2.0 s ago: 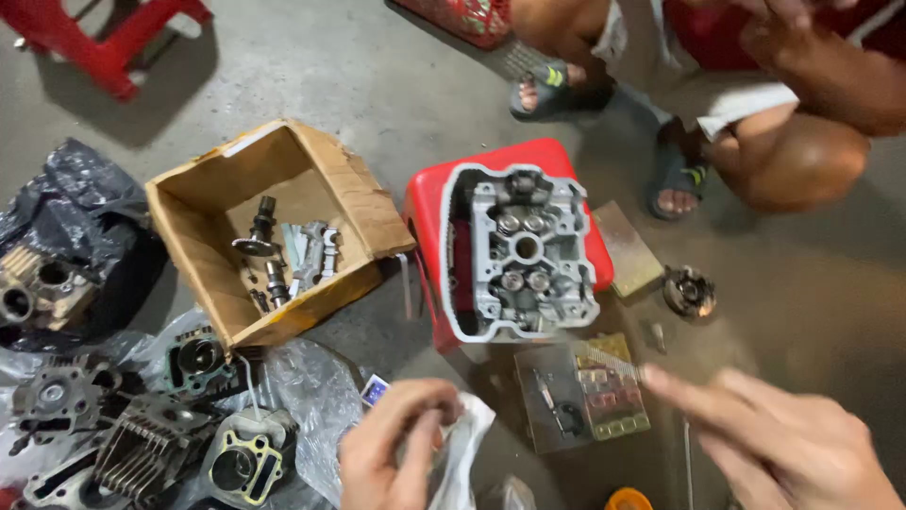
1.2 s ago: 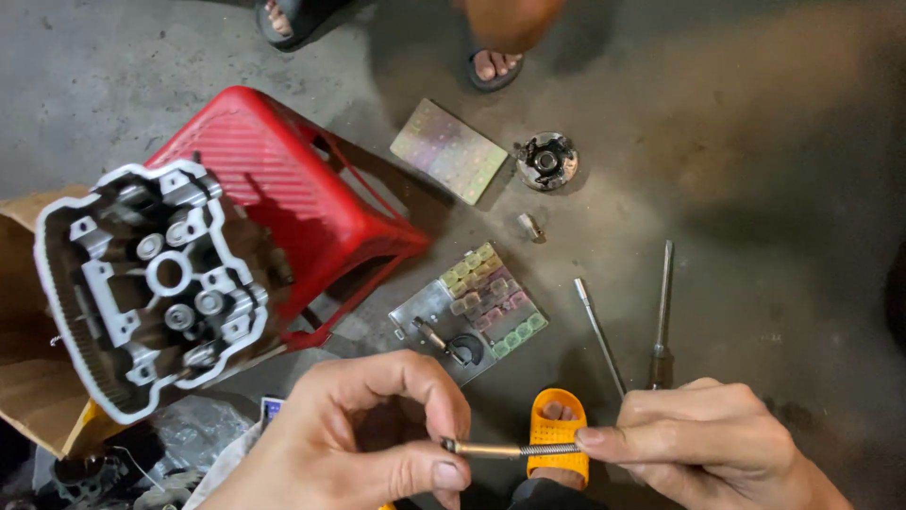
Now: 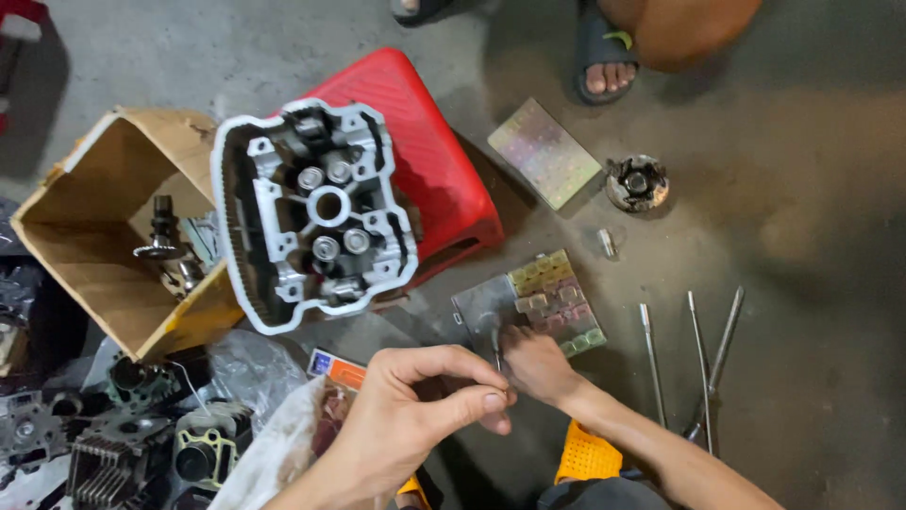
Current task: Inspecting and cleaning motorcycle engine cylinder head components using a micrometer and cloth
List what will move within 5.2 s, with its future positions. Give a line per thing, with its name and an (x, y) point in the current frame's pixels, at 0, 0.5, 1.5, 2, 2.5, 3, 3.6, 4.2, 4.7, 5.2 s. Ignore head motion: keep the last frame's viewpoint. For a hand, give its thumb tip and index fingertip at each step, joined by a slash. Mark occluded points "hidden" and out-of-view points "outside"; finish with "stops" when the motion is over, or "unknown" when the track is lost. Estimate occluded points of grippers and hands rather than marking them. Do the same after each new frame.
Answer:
metal micrometer with dark frame: (500, 344) (759, 341) (539, 424) (543, 401) (546, 385) (544, 384) (543, 381) (505, 368) (493, 358) (537, 409)
tiny round metal valve shim: (510, 395) (514, 411) (521, 437) (524, 437) (530, 439) (531, 437) (530, 420) hidden hidden hidden
left hand: (494, 401)/(503, 392) (504, 423)/(503, 409) (512, 443)/(522, 396) (512, 440)/(508, 417) (523, 446)/(522, 422) (520, 448)/(526, 419) (522, 430)/(523, 429) (485, 408)/(494, 415) (466, 391)/(473, 393) (488, 327)/(488, 327)
right hand: (506, 362)/(507, 347) (774, 349)/(727, 302) (580, 404)/(503, 339) (565, 353)/(513, 295) (566, 327)/(521, 334) (568, 325)/(523, 336) (556, 335)/(516, 329) (503, 380)/(502, 342) (495, 376)/(501, 339) (532, 426)/(537, 396)

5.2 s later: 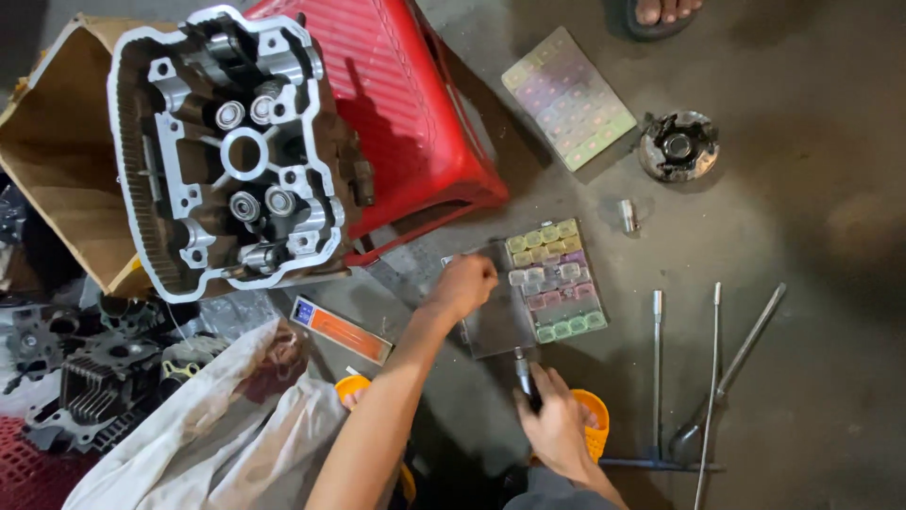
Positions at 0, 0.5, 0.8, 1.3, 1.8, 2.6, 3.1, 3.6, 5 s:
metal micrometer with dark frame: (527, 382) (553, 386) (637, 398) (640, 385) (636, 382) (677, 395) (654, 398) (631, 375) (575, 366)
left hand: (490, 286)/(490, 286) (443, 274)/(444, 267) (483, 305)/(478, 298) (497, 289)/(491, 285) (498, 297)/(493, 286) (595, 416)/(604, 394) (605, 429)/(610, 405) (606, 424)/(607, 403) (592, 400)/(597, 400)
right hand: (520, 396)/(531, 366) (544, 405)/(549, 369) (643, 387)/(632, 352) (646, 374)/(641, 344) (643, 370)/(633, 344) (719, 406)/(656, 312) (687, 422)/(621, 330) (656, 372)/(604, 318) (572, 359)/(563, 350)

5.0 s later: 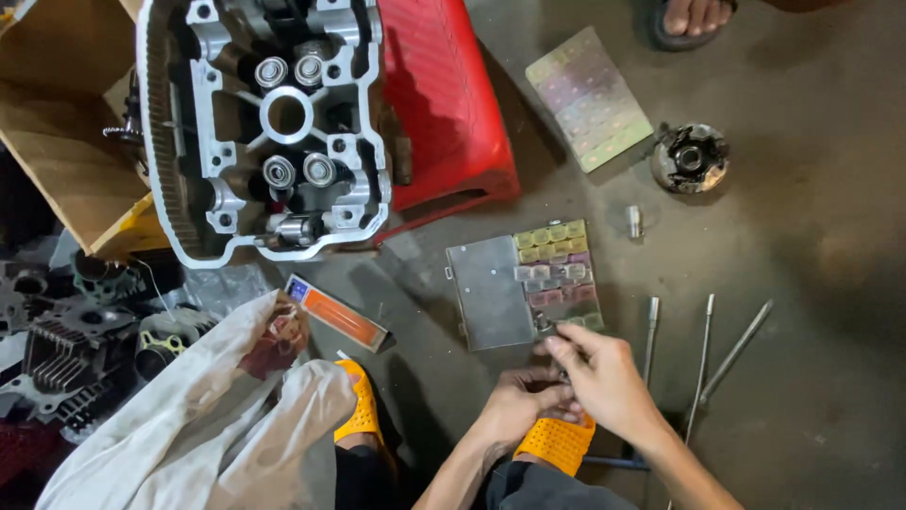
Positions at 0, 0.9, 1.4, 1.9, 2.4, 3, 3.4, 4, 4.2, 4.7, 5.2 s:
metal micrometer with dark frame: (556, 354) (644, 391) (597, 409) (574, 422) (512, 304) (540, 325) (519, 353) (444, 297) (444, 294) (455, 284) (487, 282)
left hand: (568, 390)/(572, 390) (536, 376)/(539, 369) (492, 306)/(498, 305) (431, 293)/(431, 285) (463, 297)/(457, 293) (463, 290)/(458, 293) (468, 307)/(459, 297) (433, 315)/(434, 312) stops
right hand: (555, 347)/(546, 338) (616, 393)/(622, 385) (593, 410)/(592, 401) (581, 435)/(589, 430) (499, 310)/(514, 315) (512, 320)/(523, 333) (497, 356)/(498, 348) (462, 300)/(462, 290) (464, 296)/(467, 288) (471, 296)/(476, 287) (491, 309)/(498, 307)

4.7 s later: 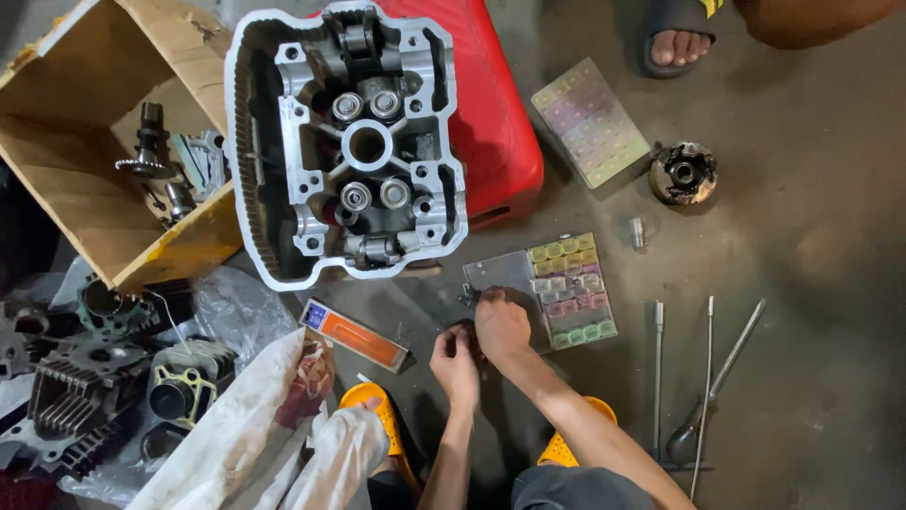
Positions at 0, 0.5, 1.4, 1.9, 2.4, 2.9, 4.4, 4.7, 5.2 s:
metal micrometer with dark frame: (471, 297) (502, 294) (513, 295) (517, 307) (531, 328) (528, 334) (701, 437) (668, 438) (713, 334)
left hand: (462, 332)/(464, 329) (459, 332)/(461, 327) (486, 296)/(486, 287) (489, 293)/(488, 291) (487, 292)/(486, 281) (488, 297)/(482, 288) (600, 375)/(590, 359) (603, 379)/(609, 367) (586, 371)/(592, 361)
right hand: (489, 309)/(491, 300) (508, 320)/(514, 318) (502, 306)/(503, 305) (504, 313)/(506, 313) (518, 333)/(513, 324) (516, 345)/(511, 334) (627, 387)/(630, 373) (614, 391)/(619, 371) (677, 378)/(681, 313)

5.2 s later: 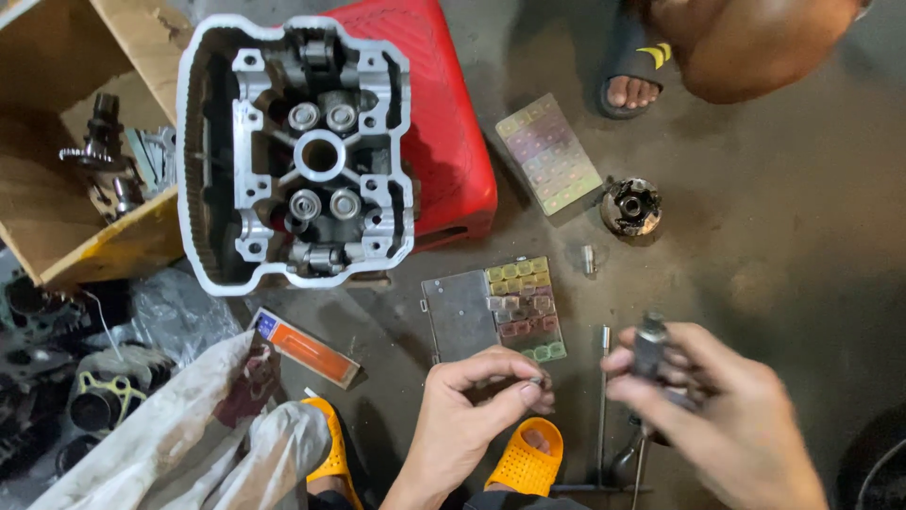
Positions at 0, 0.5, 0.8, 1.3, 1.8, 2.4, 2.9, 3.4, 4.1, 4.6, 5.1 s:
metal micrometer with dark frame: (651, 361) (627, 374) (608, 376) (585, 367) (582, 359) (577, 355) (518, 367) (510, 384) (505, 381) (500, 387) (503, 390)
tiny round metal valve shim: (544, 384) (565, 420) (563, 421) (561, 417) (562, 414) hidden hidden hidden hidden hidden hidden
left hand: (534, 393)/(539, 383) (553, 426)/(558, 412) (548, 423)/(558, 405) (549, 424)/(554, 411) (555, 421)/(560, 413) (572, 404)/(583, 403) (480, 404)/(494, 399) (439, 317)/(440, 308) (433, 319)/(431, 309) stops
right hand: (617, 402)/(624, 340) (681, 352)/(587, 306) (656, 353)/(572, 312) (616, 323)/(554, 316) (608, 308)/(553, 310) (576, 340)/(566, 308) (518, 378)/(516, 375) (504, 392)/(502, 385) (500, 393)/(496, 386) (496, 399)/(492, 390) (499, 402)/(495, 392)

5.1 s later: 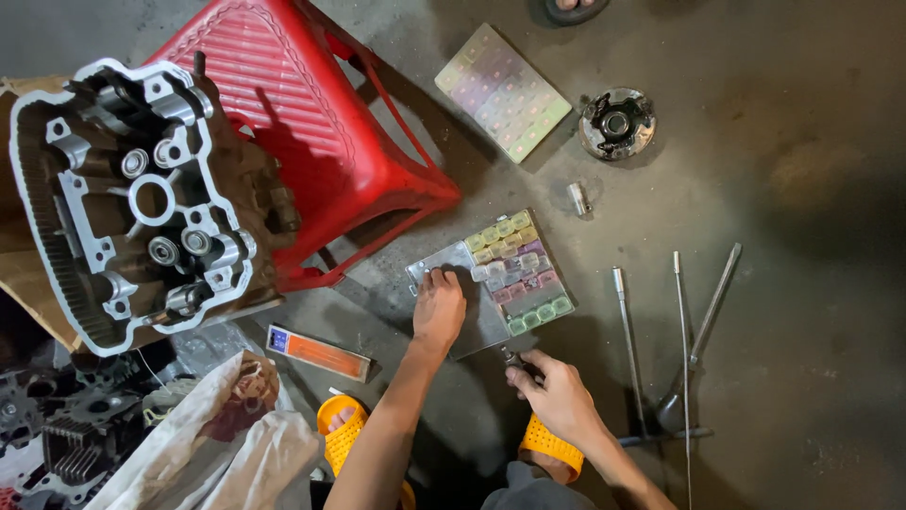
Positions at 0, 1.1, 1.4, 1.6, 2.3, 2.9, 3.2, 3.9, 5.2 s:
metal micrometer with dark frame: (520, 364) (513, 365) (509, 366) (506, 368) (581, 333) (503, 402) (465, 393) (504, 347) (499, 326)
left hand: (454, 295)/(447, 283) (454, 271)/(454, 260) (454, 272)/(455, 263) (460, 275)/(455, 262) (484, 328)/(495, 320) (511, 402)/(509, 370) (512, 412)/(512, 385) (515, 397)/(520, 362) (534, 384)/(541, 378)
right hand: (515, 377)/(514, 366) (510, 379)/(513, 366) (504, 377)/(510, 363) (502, 379)/(507, 367) (569, 337)/(559, 306) (542, 385)/(482, 296) (499, 384)/(451, 305) (523, 300)/(478, 280) (500, 336)/(500, 329)

